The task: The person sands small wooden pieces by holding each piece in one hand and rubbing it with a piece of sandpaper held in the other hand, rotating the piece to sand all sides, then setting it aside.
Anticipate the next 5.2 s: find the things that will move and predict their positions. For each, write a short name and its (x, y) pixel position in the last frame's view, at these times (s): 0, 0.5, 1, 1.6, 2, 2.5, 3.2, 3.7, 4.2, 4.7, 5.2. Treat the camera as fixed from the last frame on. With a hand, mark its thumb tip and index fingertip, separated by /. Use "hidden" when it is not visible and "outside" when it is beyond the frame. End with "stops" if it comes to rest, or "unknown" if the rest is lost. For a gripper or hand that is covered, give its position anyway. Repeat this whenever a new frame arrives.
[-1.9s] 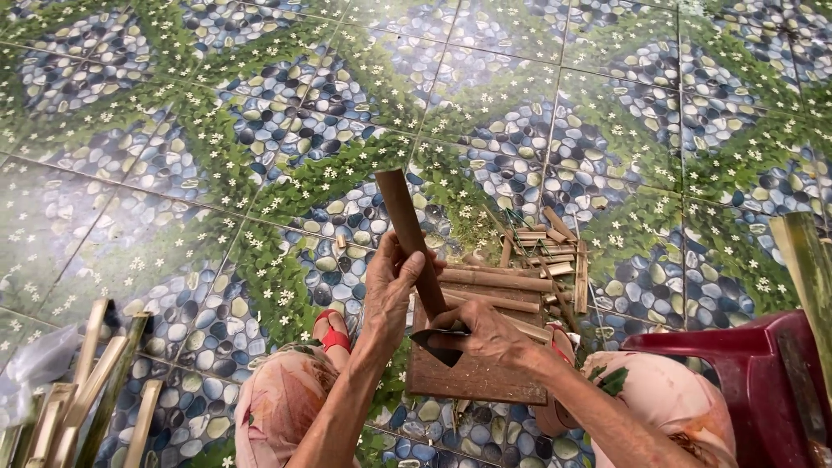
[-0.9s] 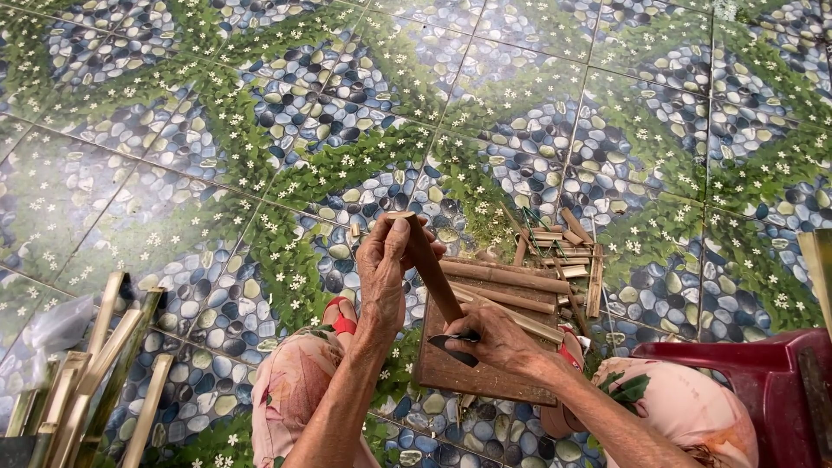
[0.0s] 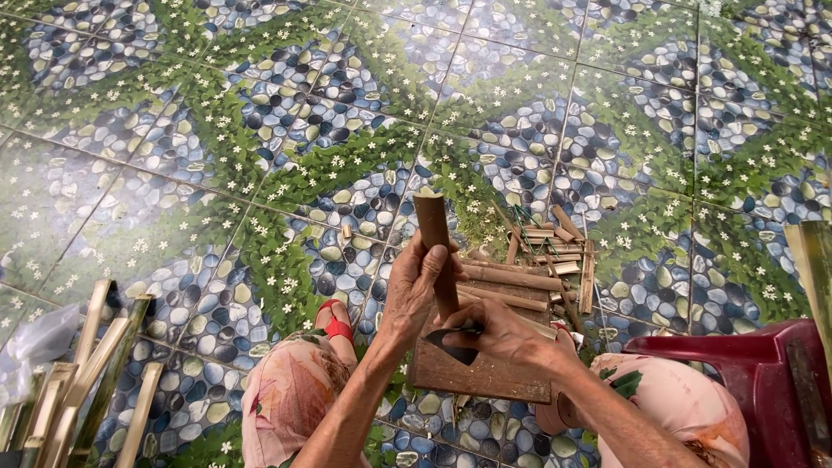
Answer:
brown split bamboo strip: (441, 266) (457, 301) (448, 304) (438, 311) (443, 307) (433, 312) (448, 301) (457, 304) (472, 305) (474, 315) (462, 312)
black sandpaper piece: (452, 343) (553, 254) (537, 265) (530, 258) (536, 264) (524, 256) (537, 254) (536, 254) (537, 247) (545, 242) (513, 261)
left hand: (440, 244)/(453, 247) (496, 284)/(487, 299) (486, 291)/(479, 303) (487, 295)/(471, 305) (485, 287)/(485, 301) (483, 281)/(473, 284) (495, 281)/(488, 270) (480, 273)/(494, 279) (492, 289)/(501, 288) (491, 290)/(504, 288) (485, 282)/(495, 285)
right hand: (445, 341)/(448, 346) (534, 243)/(519, 233) (521, 251)/(506, 255) (517, 244)/(507, 254) (520, 247)/(507, 252) (504, 245)/(505, 243) (514, 237)/(507, 224) (514, 236)/(519, 228) (524, 230)/(527, 228) (534, 219)/(530, 222) (499, 247)/(511, 245)

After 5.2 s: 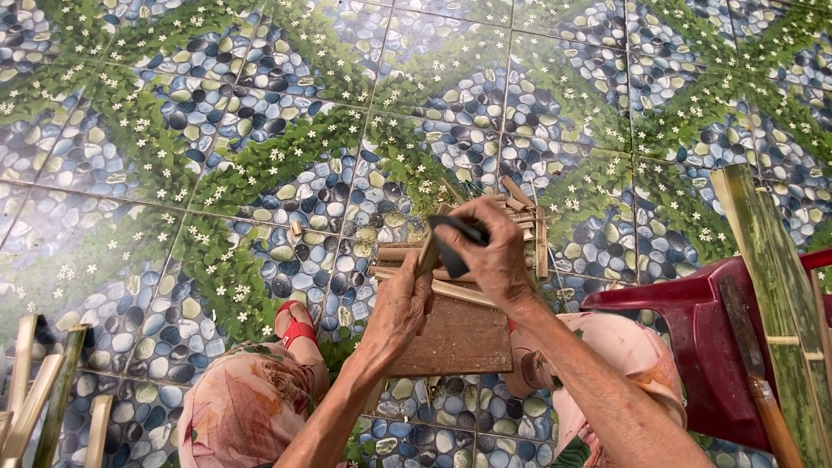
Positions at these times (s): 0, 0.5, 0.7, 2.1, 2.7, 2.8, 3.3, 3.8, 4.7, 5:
brown split bamboo strip: (410, 302) (413, 303) (410, 299) (405, 294) (394, 290) (395, 289) (384, 290) (394, 284) (401, 300) (400, 293)
black sandpaper piece: (455, 243) (470, 233) (491, 219) (481, 231) (482, 232) (480, 231) (484, 233) (487, 229) (468, 232) (468, 237)
left hand: (428, 268)/(440, 269) (431, 279)/(440, 280) (428, 276)/(440, 277) (420, 286)/(426, 268) (405, 277)/(421, 256) (401, 279)/(421, 253) (397, 283)/(424, 241) (421, 262)/(415, 261) (434, 269)/(432, 265) (429, 270)/(429, 268)
right hand: (438, 231)/(451, 226) (452, 213)/(467, 212) (470, 198)/(481, 199) (464, 204)/(449, 214) (464, 210)/(446, 209) (463, 209)/(445, 206) (468, 214)/(451, 216) (464, 204)/(458, 194) (463, 220)/(465, 215) (452, 219)/(456, 213)

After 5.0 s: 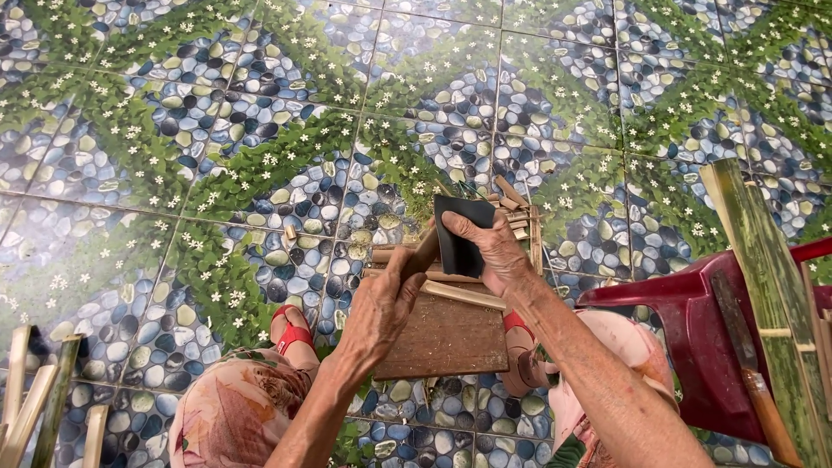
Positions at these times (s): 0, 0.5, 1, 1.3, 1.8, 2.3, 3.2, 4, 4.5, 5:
brown split bamboo strip: (394, 291) (393, 292) (393, 298) (398, 299) (402, 287) (410, 296) (377, 291) (421, 290) (410, 285) (393, 275)
black sandpaper piece: (462, 234) (458, 234) (455, 235) (451, 230) (476, 215) (460, 227) (459, 230) (485, 219) (483, 218) (492, 214)
left hand: (422, 268)/(422, 266) (420, 266)/(420, 266) (424, 269)/(425, 269) (426, 264)/(424, 264) (429, 267)/(426, 265) (433, 275)/(432, 254) (414, 264)/(403, 263) (428, 276)/(438, 275) (421, 275)/(426, 260) (414, 269)/(407, 257)
right hand: (445, 216)/(449, 211) (438, 215)/(446, 216) (440, 210)/(440, 218) (432, 212)/(436, 212) (475, 194)/(474, 197) (444, 204)/(444, 210) (436, 214)/(438, 208) (477, 194)/(458, 183) (465, 196)/(466, 186) (484, 190)/(480, 187)

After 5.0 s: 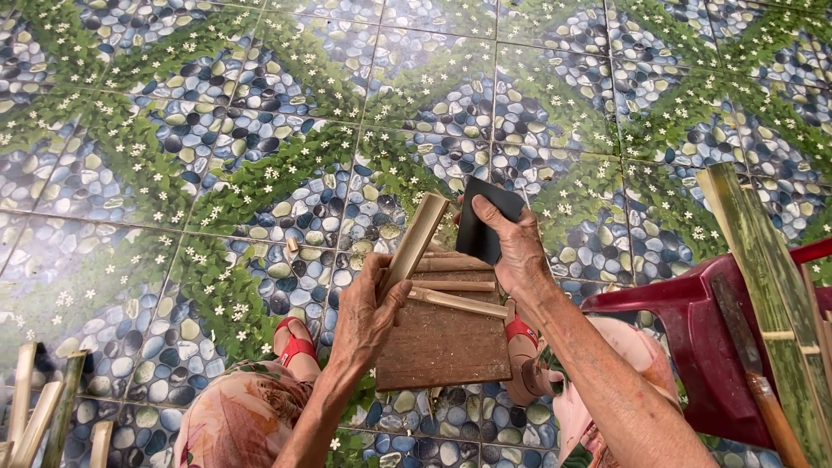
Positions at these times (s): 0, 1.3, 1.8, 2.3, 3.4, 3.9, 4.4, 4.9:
brown split bamboo strip: (390, 282) (386, 278) (382, 272) (377, 269) (378, 289) (381, 283) (389, 291) (394, 292)
black sandpaper piece: (486, 220) (470, 234) (451, 254) (442, 266) (409, 339) (402, 327) (428, 308) (430, 301)
left hand: (411, 275)/(404, 264) (403, 272)/(399, 265) (396, 265)/(394, 260) (389, 257)/(389, 257) (354, 241)/(370, 235) (351, 238)/(366, 232) (331, 236)/(344, 220) (325, 240)/(343, 238)
right hand: (478, 197)/(474, 194) (451, 213)/(456, 209) (443, 240)/(442, 234) (431, 252)/(429, 244) (394, 332)/(393, 331) (389, 319)/(383, 319) (415, 292)/(417, 316) (417, 287)/(410, 303)

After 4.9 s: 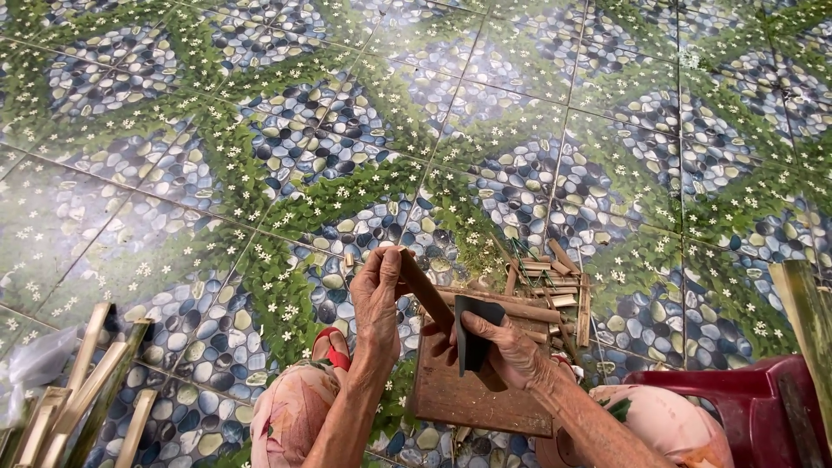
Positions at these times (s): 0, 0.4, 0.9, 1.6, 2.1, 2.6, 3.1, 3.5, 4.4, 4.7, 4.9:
brown split bamboo strip: (445, 316) (446, 316) (445, 313) (452, 353) (460, 334) (444, 328) (446, 328) (438, 339) (440, 319) stops
black sandpaper piece: (476, 331) (477, 331) (478, 325) (506, 297) (526, 280) (530, 289) (523, 292) (516, 286) (530, 282) (518, 286) (525, 281)
left hand: (395, 257)/(408, 259) (391, 257)/(415, 253) (414, 266)/(424, 255) (482, 314)/(478, 320) (479, 320)/(479, 332) (476, 316)/(462, 330) (473, 313)/(464, 334) (476, 319)/(466, 316) (468, 298)/(460, 320) (471, 303)/(459, 321) (477, 306)/(463, 321)
right hand: (467, 316)/(456, 331) (467, 320)/(456, 338) (465, 311)/(456, 330) (494, 284)/(480, 276) (523, 270)/(543, 243) (514, 270)/(510, 269) (515, 283)/(500, 269) (512, 270)/(504, 277) (525, 259)/(513, 261) (504, 267)/(506, 263) (512, 267)/(500, 269)

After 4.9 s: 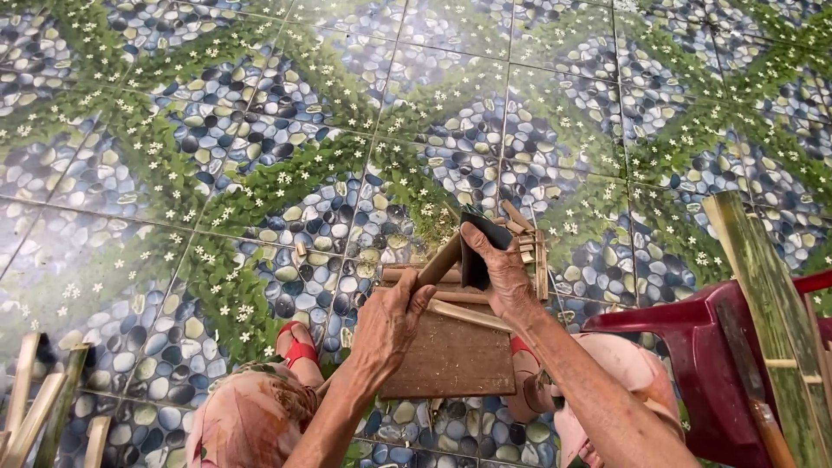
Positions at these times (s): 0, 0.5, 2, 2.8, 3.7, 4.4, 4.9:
brown split bamboo strip: (402, 304) (400, 302) (393, 312) (424, 334) (427, 305) (403, 299) (403, 296)
black sandpaper piece: (482, 248) (478, 255) (484, 265) (493, 265) (511, 235) (510, 253) (501, 247)
left hand: (434, 284)/(422, 300) (432, 285)/(419, 295) (428, 287)/(418, 301) (443, 298)/(448, 326) (442, 293)/(444, 294) (421, 291)/(408, 321) (421, 289)/(407, 318)
right hand: (467, 236)/(456, 239) (465, 241)/(460, 240) (470, 244)/(462, 246) (483, 252)/(449, 232) (503, 224)/(500, 222) (484, 233)/(484, 229) (484, 226)/(482, 215)

